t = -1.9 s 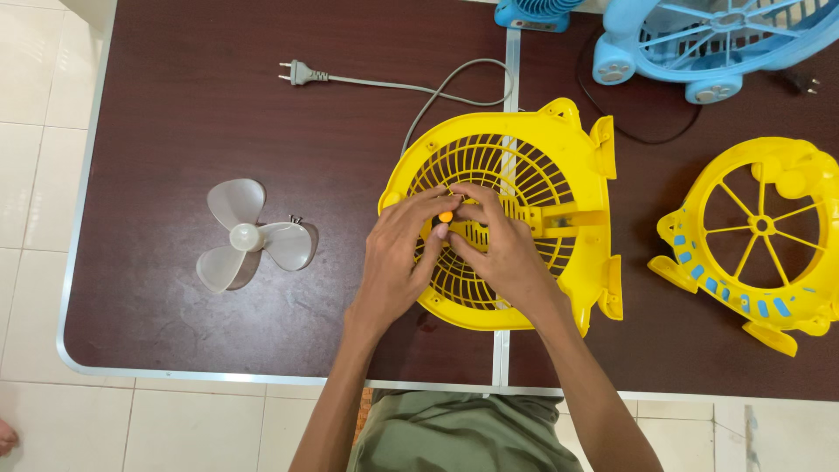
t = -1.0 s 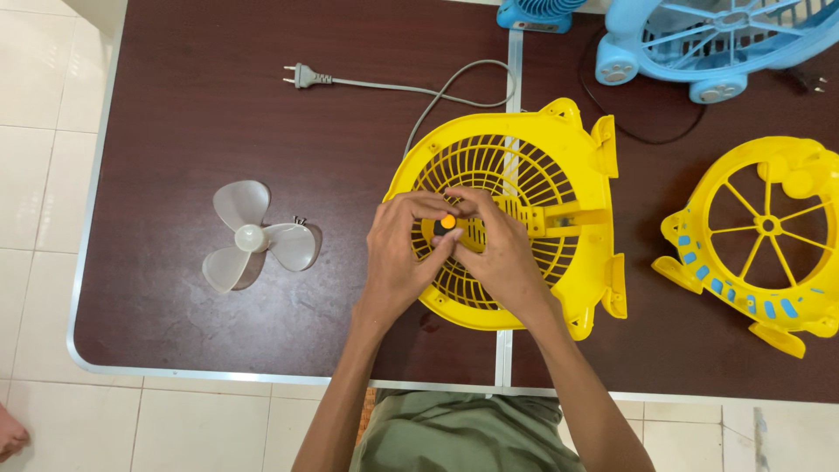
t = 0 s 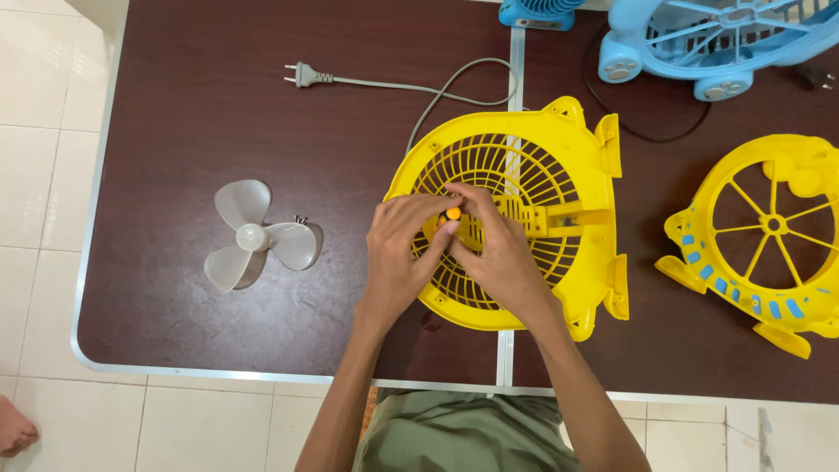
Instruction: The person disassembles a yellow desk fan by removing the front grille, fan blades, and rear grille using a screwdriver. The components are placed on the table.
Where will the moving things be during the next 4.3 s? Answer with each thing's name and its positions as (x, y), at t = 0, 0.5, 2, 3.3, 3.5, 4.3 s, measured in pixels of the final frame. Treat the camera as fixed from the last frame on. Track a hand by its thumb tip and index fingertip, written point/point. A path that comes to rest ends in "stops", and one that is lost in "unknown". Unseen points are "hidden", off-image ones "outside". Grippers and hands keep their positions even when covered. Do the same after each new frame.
orange and black screwdriver: (452, 215) (449, 215) (463, 211) (523, 192) stops
left hand: (456, 225)/(453, 200) (458, 226)/(454, 204) (464, 227)/(441, 206) (503, 259)/(498, 191) (503, 258)/(498, 191) (501, 216)/(488, 165)
right hand: (446, 236)/(451, 187) (448, 237)/(455, 189) (457, 232)/(455, 195) (515, 208)/(516, 170) (512, 202)/(518, 169) (512, 202)/(525, 169)

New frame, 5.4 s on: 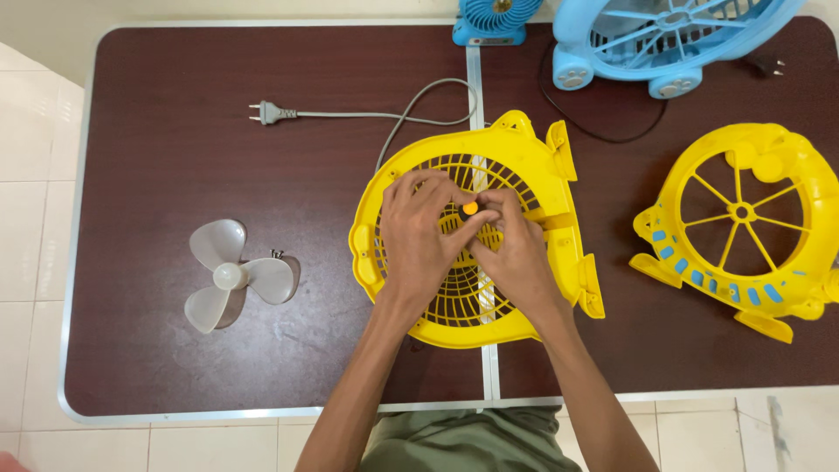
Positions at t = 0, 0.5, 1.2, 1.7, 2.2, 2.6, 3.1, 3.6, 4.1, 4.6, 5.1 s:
left hand: (489, 218)/(465, 203) (472, 226)/(487, 183) (485, 214)/(464, 196) (479, 212)/(473, 183) (486, 214)/(464, 184) (473, 215)/(470, 180) (490, 218)/(485, 185) (484, 225)/(474, 194) (475, 218)/(481, 183) (489, 224)/(479, 183) (484, 221)/(478, 193)
right hand: (469, 235)/(483, 198) (469, 224)/(479, 205) (458, 221)/(474, 196) (471, 221)/(466, 191) (469, 224)/(474, 194) (470, 218)/(487, 191) (479, 218)/(497, 194) (472, 228)/(484, 197) (475, 221)/(498, 168) (476, 220)/(491, 168) (473, 228)/(488, 157)

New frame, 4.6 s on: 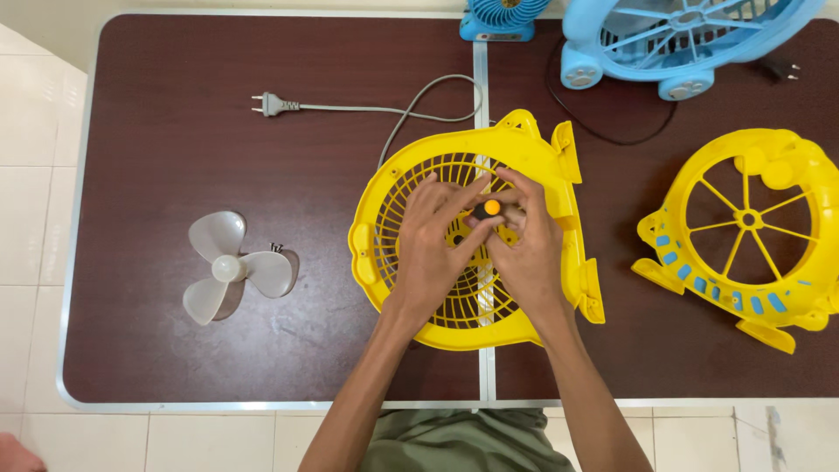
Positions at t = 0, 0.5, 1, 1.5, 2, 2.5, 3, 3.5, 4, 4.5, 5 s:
left hand: (493, 228)/(485, 186) (489, 225)/(483, 196) (483, 217)/(488, 184) (490, 223)/(492, 182) (498, 225)/(482, 200) (499, 226)/(472, 204) (487, 219)/(469, 192) (487, 223)/(483, 191) stops

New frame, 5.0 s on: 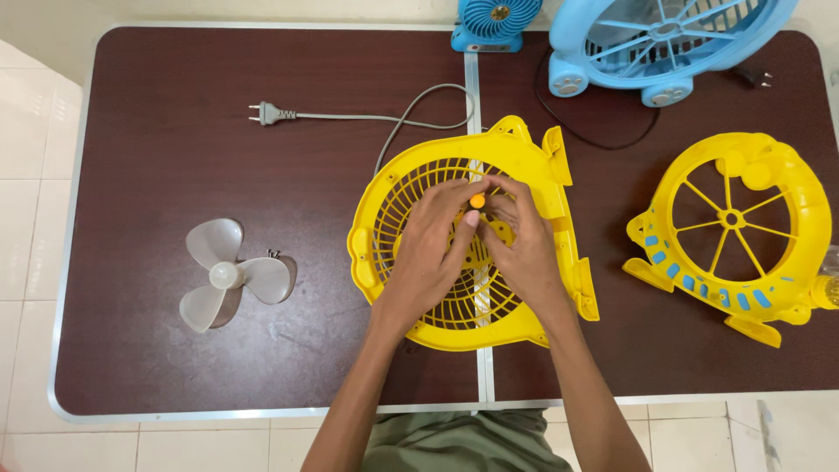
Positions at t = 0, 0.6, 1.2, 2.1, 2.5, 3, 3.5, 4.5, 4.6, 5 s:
orange and black screwdriver: (476, 203) (472, 204) (476, 203) (470, 214) (482, 207) (473, 211) (474, 210) (480, 205) (489, 204) (490, 227)
left hand: (478, 219)/(479, 188) (480, 220)/(475, 185) (479, 218)/(479, 183) (491, 223)/(463, 194) (482, 225)/(476, 193) (483, 223)/(473, 194) (481, 226)/(483, 194) (486, 223)/(461, 202) (471, 217)/(458, 202) (456, 278)/(452, 215)
right hand: (478, 223)/(490, 177) (478, 225)/(491, 178) (476, 223)/(492, 180) (472, 233)/(484, 181) (473, 230)/(487, 179) (473, 234)/(485, 177) (474, 228)/(489, 175) (480, 222)/(488, 182) (484, 220)/(490, 184) (487, 240)/(488, 208)

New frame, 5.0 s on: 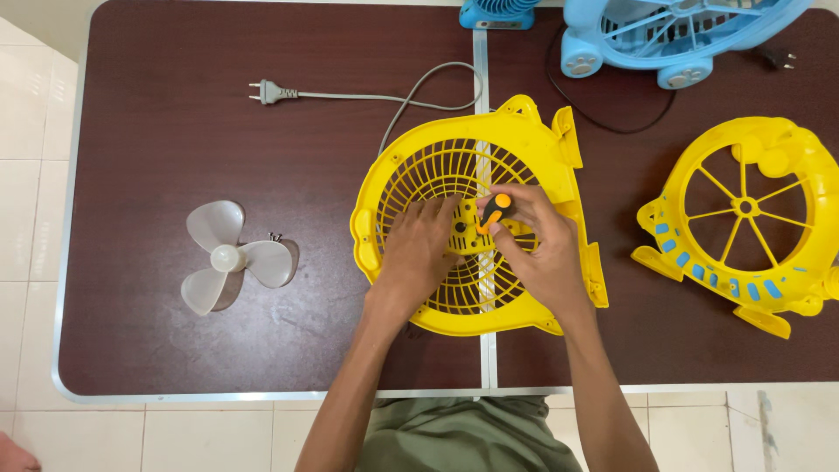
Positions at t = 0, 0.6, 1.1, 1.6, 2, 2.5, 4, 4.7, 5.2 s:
yellow fan rear grille housing: (469, 223) (469, 197) stops
left hand: (460, 263)/(456, 198) (462, 239)/(455, 172) (460, 238)/(451, 172) (458, 237)/(450, 169) (459, 238)/(451, 170) (471, 215)/(477, 165) (504, 220)/(490, 190) (504, 217)/(495, 194) (500, 217)/(505, 183)
right hand: (492, 224)/(494, 191) (488, 216)/(494, 188) (486, 215)/(493, 186) (479, 226)/(485, 198) (472, 225)/(483, 199) (483, 219)/(488, 189) (484, 224)/(497, 201) (486, 224)/(496, 191) (492, 220)/(509, 189)

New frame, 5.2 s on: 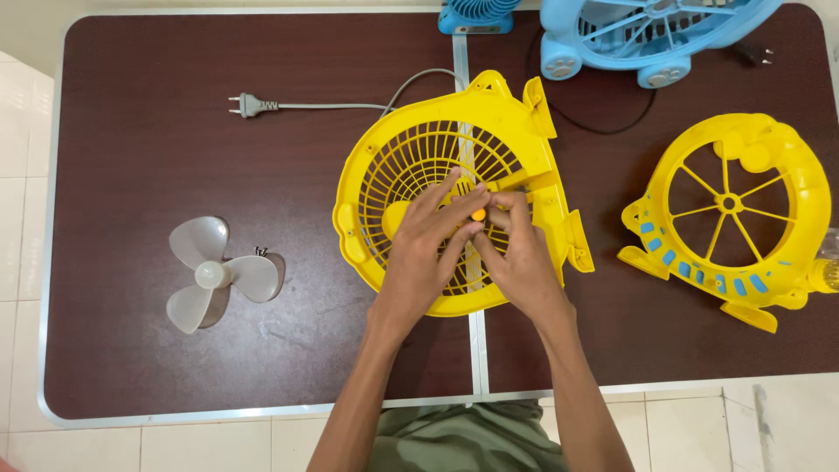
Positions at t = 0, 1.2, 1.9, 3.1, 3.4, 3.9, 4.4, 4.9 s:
orange and black screwdriver: (477, 215) (463, 216) (469, 217) (459, 214) (464, 221) (464, 217) (459, 220) (458, 213)
left hand: (480, 229)/(484, 195) (469, 233)/(470, 200) (468, 235)/(471, 194) (471, 228)/(474, 191) (490, 230)/(465, 210) (475, 232)/(465, 203) (469, 239)/(467, 205) (464, 231)/(466, 194)
right hand: (474, 231)/(489, 200) (465, 228)/(484, 187) (464, 234)/(477, 177) (469, 230)/(478, 182) (456, 243)/(465, 185) (461, 237)/(465, 183) (464, 239)/(467, 189) (461, 230)/(475, 180)

